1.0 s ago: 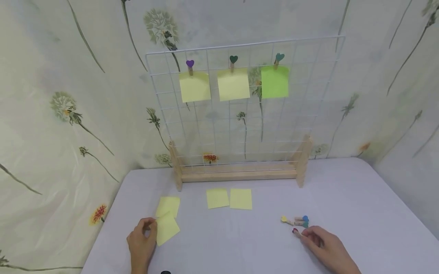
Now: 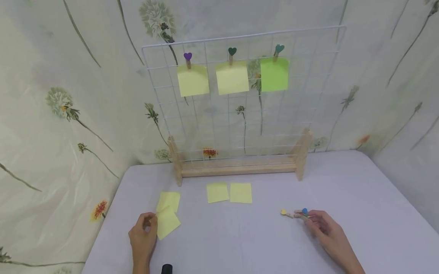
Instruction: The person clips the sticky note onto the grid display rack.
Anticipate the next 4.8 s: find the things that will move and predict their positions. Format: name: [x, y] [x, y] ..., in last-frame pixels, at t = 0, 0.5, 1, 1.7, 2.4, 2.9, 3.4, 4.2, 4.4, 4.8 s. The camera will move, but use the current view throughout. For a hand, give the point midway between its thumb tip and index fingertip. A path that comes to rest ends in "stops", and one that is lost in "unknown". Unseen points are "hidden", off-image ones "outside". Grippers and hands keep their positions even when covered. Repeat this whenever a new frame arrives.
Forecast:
yellow sticky note: [167, 224] [168, 223] [188, 214] [219, 192] [205, 168] [197, 151] [193, 141] [192, 134] [192, 130] [192, 128]
red heart wooden clip: [303, 218] [304, 221] [306, 221] [306, 222] [299, 217] [286, 213] [269, 196] [252, 180] [251, 181] [244, 169]
left hand: [164, 214] [165, 212] [187, 203] [219, 180] [206, 157] [198, 141] [195, 130] [195, 123] [194, 119] [194, 117]
right hand: [312, 215] [310, 217] [311, 219] [311, 216] [308, 215] [295, 209] [279, 193] [262, 178] [260, 179] [253, 169]

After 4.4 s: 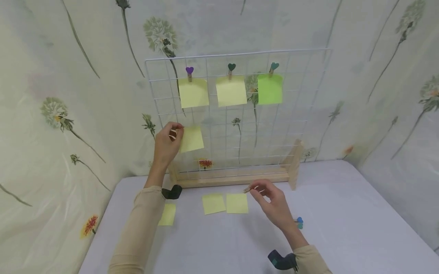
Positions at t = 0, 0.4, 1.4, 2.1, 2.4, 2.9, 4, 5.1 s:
red heart wooden clip: [249, 190] [242, 178] [219, 154] [207, 146] [205, 142] [198, 136] [192, 124] [188, 124]
right hand: [258, 187] [251, 177] [227, 152] [217, 145] [214, 140] [208, 133] [200, 121] [196, 122]

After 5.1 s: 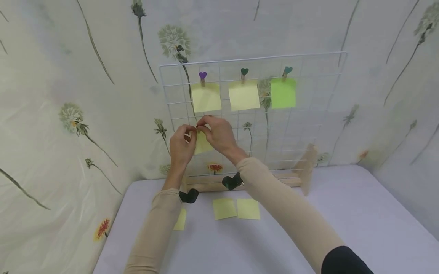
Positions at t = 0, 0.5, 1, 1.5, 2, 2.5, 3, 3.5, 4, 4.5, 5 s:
left hand: [205, 131] [204, 130] [204, 130] [205, 130] [205, 131] [204, 132] [204, 132] [204, 134] [205, 135] [205, 138] [206, 146]
right hand: [207, 126] [206, 126] [206, 126] [206, 127] [206, 126] [205, 126] [206, 128] [211, 133] [220, 136] [227, 138] [239, 155]

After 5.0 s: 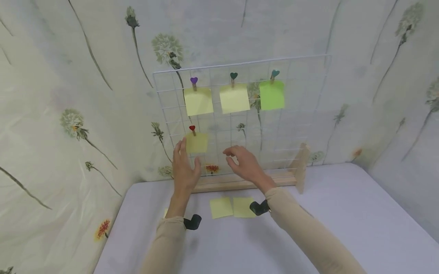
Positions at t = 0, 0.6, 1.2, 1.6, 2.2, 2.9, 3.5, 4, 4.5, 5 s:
left hand: [200, 147] [206, 166] [217, 186] [221, 192] [223, 198] [223, 200] stops
right hand: [233, 155] [249, 173] [259, 190] [263, 202] [273, 218] [282, 230] [287, 229] [318, 221] [315, 221] [314, 224]

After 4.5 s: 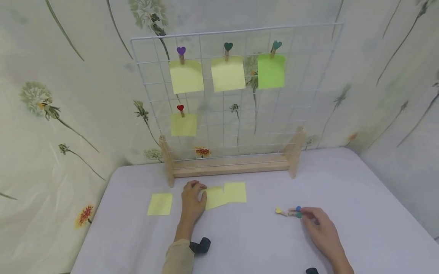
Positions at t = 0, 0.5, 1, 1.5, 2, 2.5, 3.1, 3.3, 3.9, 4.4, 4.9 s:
yellow sticky note: [215, 197] [215, 198] [216, 198] [216, 199] [216, 199] [217, 197] [220, 186] [222, 184] [226, 172] [228, 164] [229, 156]
teal heart wooden clip: [296, 215] [296, 215] [303, 210] [301, 211] [301, 212] [301, 211] [302, 210] [305, 209] [301, 204] [295, 201] [288, 189]
left hand: [215, 189] [215, 189] [215, 189] [214, 190] [215, 189] [216, 185] [219, 175] [221, 172] [225, 161] [227, 153] [229, 144]
right hand: [307, 209] [306, 212] [312, 208] [310, 208] [310, 209] [310, 208] [310, 207] [314, 204] [311, 199] [304, 197] [297, 186]

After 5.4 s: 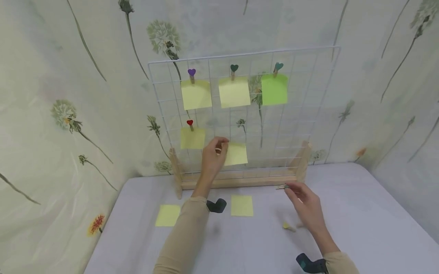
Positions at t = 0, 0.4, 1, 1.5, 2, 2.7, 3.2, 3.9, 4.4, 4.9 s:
yellow sticky note: [236, 154] [236, 148] [236, 145] [238, 142] stops
teal heart wooden clip: [283, 187] [279, 181] [272, 168] [266, 160] [262, 151] [254, 140] [249, 134] [244, 125] [240, 124] [239, 124]
left hand: [235, 143] [236, 137] [236, 133] [237, 132] [237, 130] stops
right hand: [292, 185] [289, 180] [281, 168] [277, 160] [271, 151] [263, 139] [259, 133] [254, 123] [250, 123] [249, 123]

